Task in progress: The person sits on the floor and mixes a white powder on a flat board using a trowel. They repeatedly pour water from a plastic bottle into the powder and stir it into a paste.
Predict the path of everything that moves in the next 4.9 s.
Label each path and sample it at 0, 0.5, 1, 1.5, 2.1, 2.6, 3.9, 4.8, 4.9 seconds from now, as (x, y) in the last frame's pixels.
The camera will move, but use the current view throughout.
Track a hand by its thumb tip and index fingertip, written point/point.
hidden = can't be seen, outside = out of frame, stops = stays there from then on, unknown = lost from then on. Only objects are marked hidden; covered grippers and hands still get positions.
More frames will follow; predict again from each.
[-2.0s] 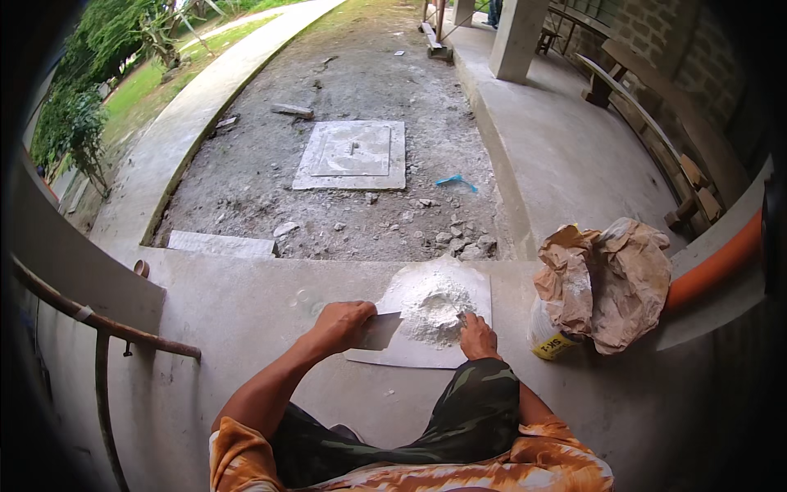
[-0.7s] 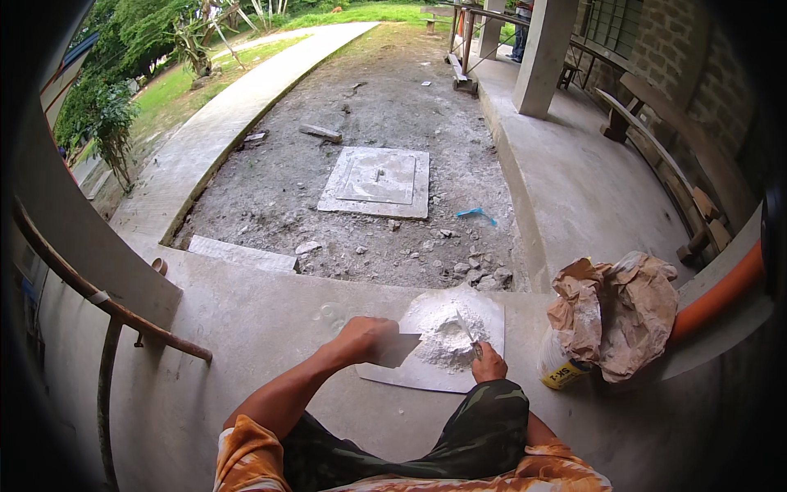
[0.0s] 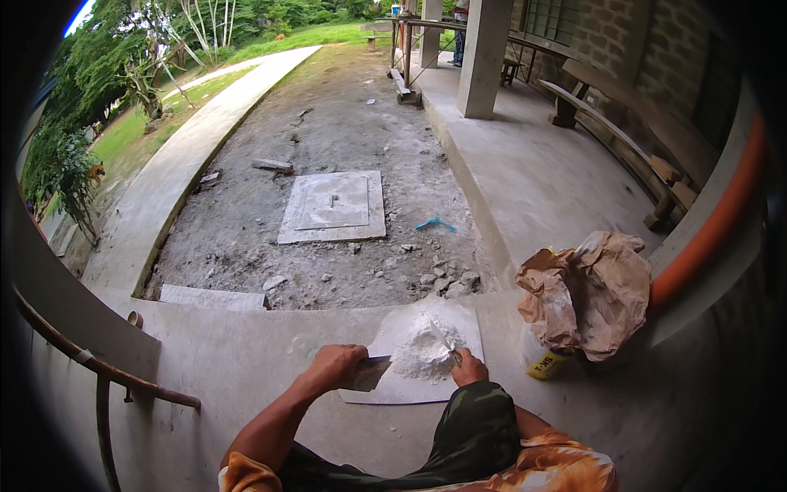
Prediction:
wide dark metal scraper: (368, 373) (368, 368) (366, 369) (366, 382) (375, 398) (355, 394) stops
narrow metal trowel: (448, 346) (447, 344) (453, 346) (451, 339) (463, 337) (461, 338) (455, 269) (454, 251) (455, 254)
clear plastic flip-cap bottle: (305, 351) (305, 351) (305, 351) (305, 351) (305, 351) (305, 351) (314, 304) (391, 348) (390, 351)
left hand: (361, 367)/(363, 361) (361, 361)/(361, 356) (362, 362)/(361, 356) (368, 376)/(366, 369) (362, 388)/(359, 393) (344, 387)/(340, 390) (335, 324)/(313, 303) (384, 371)/(372, 342) (384, 371)/(373, 343)
right hand: (459, 363)/(459, 354) (455, 361)/(457, 351) (458, 360)/(462, 349) (454, 359)/(461, 347) (463, 361)/(467, 353) (462, 362)/(468, 353) (478, 297)/(478, 287) (462, 276)/(469, 260) (462, 277)/(469, 262)

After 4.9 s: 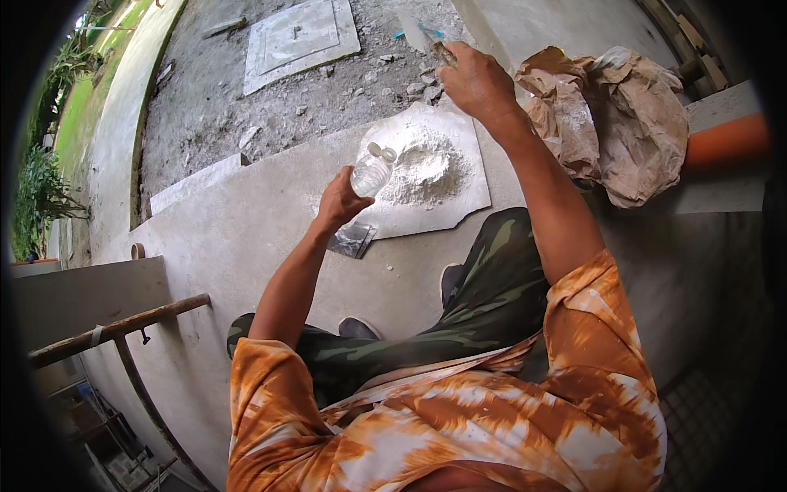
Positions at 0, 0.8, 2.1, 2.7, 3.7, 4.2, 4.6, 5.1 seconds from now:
narrow metal trowel: (428, 43) (415, 52) (409, 56) (405, 59) (407, 62) (405, 63) (404, 65) (431, 140)
clear plastic flip-cap bottle: (370, 173) (379, 170) (376, 171) (377, 171) (374, 167) (377, 166) (375, 166) (302, 159)
left hand: (370, 199)/(352, 167) (366, 196)/(357, 172) (357, 188)/(351, 175) (356, 181)/(352, 175) (353, 180)/(349, 171) (355, 179)/(350, 172) (356, 180)/(350, 170) (332, 187)/(298, 164)
right hand: (442, 70)/(449, 52) (431, 76)/(432, 68) (424, 78)/(428, 73) (428, 83)/(427, 78) (432, 86)/(430, 82) (431, 86)/(430, 82) (433, 85)/(430, 79) (450, 148)/(449, 139)

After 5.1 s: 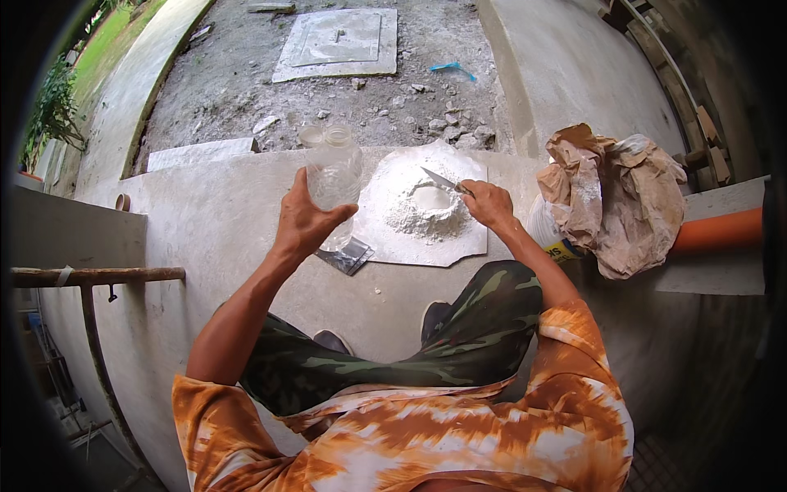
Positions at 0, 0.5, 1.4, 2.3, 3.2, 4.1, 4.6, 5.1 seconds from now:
narrow metal trowel: (448, 183) (443, 196) (429, 206) (437, 192) (425, 197) (459, 193) (433, 194) (443, 189)
clear plastic flip-cap bottle: (333, 170) (269, 162) (262, 162) (268, 163) (267, 163) (264, 165) (263, 164) (256, 165)
left hand: (355, 206)/(325, 173) (304, 195)/(269, 165) (296, 191)/(259, 164) (296, 195)/(261, 166) (296, 193)/(261, 165) (293, 196)/(258, 166) (294, 194)/(258, 164) (287, 195)/(251, 164)
right hand: (464, 196)/(464, 187) (462, 207)/(462, 198) (443, 221)/(448, 211) (458, 200)/(454, 190) (437, 214)/(444, 211) (473, 207)/(474, 197) (457, 200)/(453, 193) (464, 191)/(456, 185)

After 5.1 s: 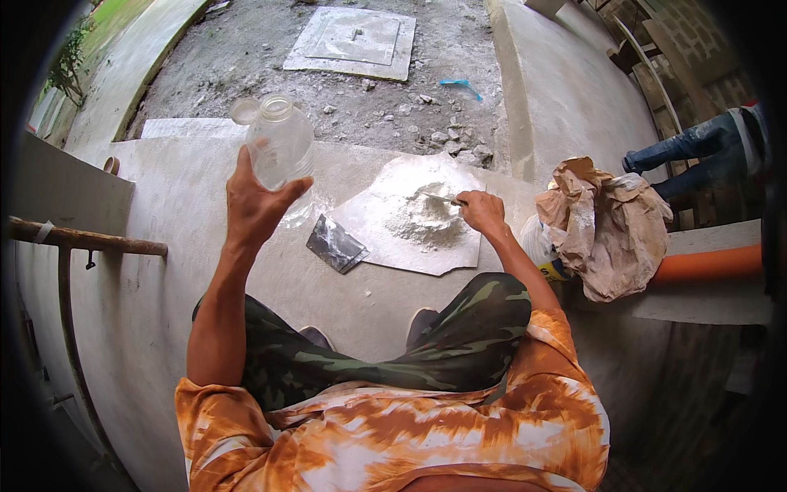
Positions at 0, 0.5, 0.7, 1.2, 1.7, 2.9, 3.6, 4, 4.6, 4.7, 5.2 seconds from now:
narrow metal trowel: (445, 200) (430, 193) (431, 192) (407, 188) (405, 200) (433, 198) (424, 195) (430, 198) (431, 196) (429, 194) (436, 192)
clear plastic flip-cap bottle: (280, 144) (281, 142) (285, 141) (288, 143) (290, 145) (292, 145) (293, 153) (281, 160) (286, 157) (284, 157) (288, 153)
right hand: (466, 205)/(458, 198) (452, 200)/(455, 200) (453, 195)/(454, 192) (421, 186)/(420, 186) (426, 194)/(421, 196) (452, 200)/(449, 200) (443, 200)/(445, 199) (449, 199)/(449, 198) (449, 203)/(448, 201) (445, 202)/(444, 199) (454, 194)/(453, 191)

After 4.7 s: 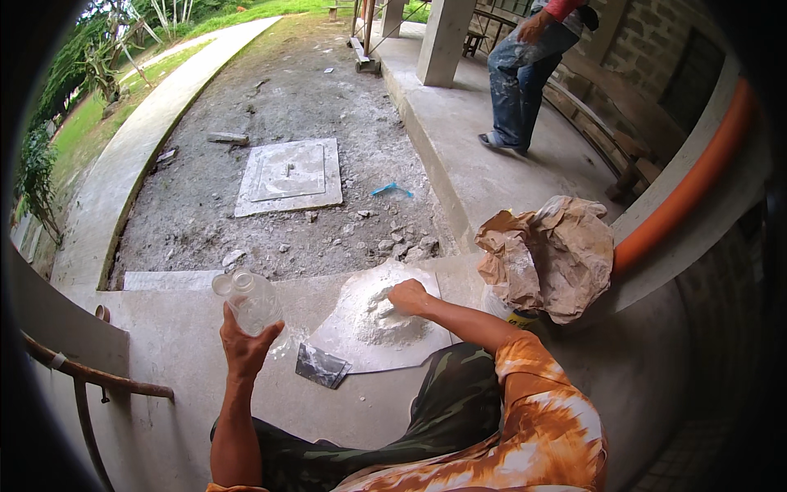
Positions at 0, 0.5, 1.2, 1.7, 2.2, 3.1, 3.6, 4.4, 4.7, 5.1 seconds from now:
narrow metal trowel: (386, 301) (392, 298) (409, 302) (409, 303) (404, 306) (409, 305) (406, 308) (419, 299) stops
clear plastic flip-cap bottle: (253, 304) (256, 300) (267, 287) (267, 294) (265, 297) (280, 301) (333, 305) (364, 314) (361, 318) (359, 319)
left hand: (280, 325)/(250, 298) (282, 323)/(252, 297) (295, 314)/(258, 289) (294, 315)/(261, 290) (294, 313)/(260, 289) (307, 317)/(278, 294) (348, 326)/(322, 298) (357, 333)/(349, 308) (345, 331)/(343, 315) (343, 331)/(342, 315)
right hand: (401, 304)/(401, 301) (407, 294)/(406, 292) (417, 292)/(423, 292) (420, 297)/(419, 291) (413, 295)/(414, 300) (414, 291)/(414, 294) (414, 299)/(411, 297) (432, 296)/(428, 293) stops

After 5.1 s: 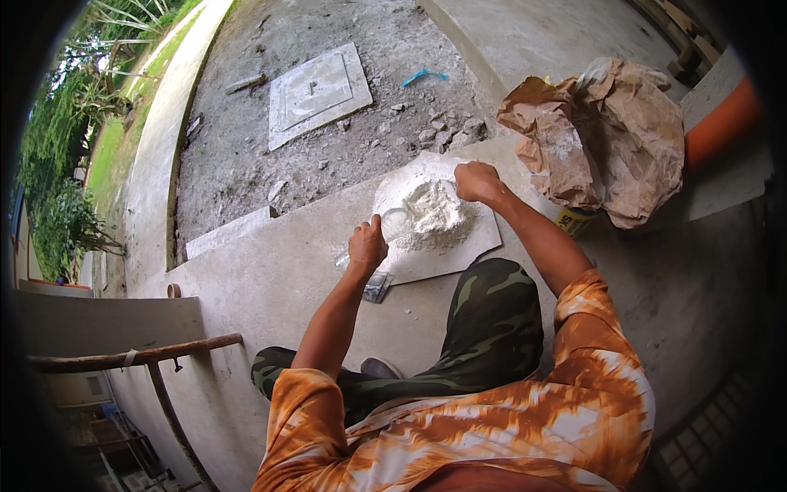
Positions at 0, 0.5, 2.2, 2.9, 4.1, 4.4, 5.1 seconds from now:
narrow metal trowel: (454, 193) (458, 191) (426, 215) (428, 199) (436, 194) (421, 206) (421, 206)
clear plastic flip-cap bottle: (396, 224) (396, 220) (290, 230) (272, 226) (273, 224) stops
left hand: (381, 240)/(376, 222) (381, 239)/(376, 219) (321, 250)/(280, 226) (302, 246)/(261, 226) stops
right hand: (467, 187)/(465, 182) (470, 186)/(470, 181) (430, 202)/(431, 196) (434, 188)/(434, 179) (447, 185)/(453, 182) (428, 196)/(433, 190) (430, 198)/(433, 190)

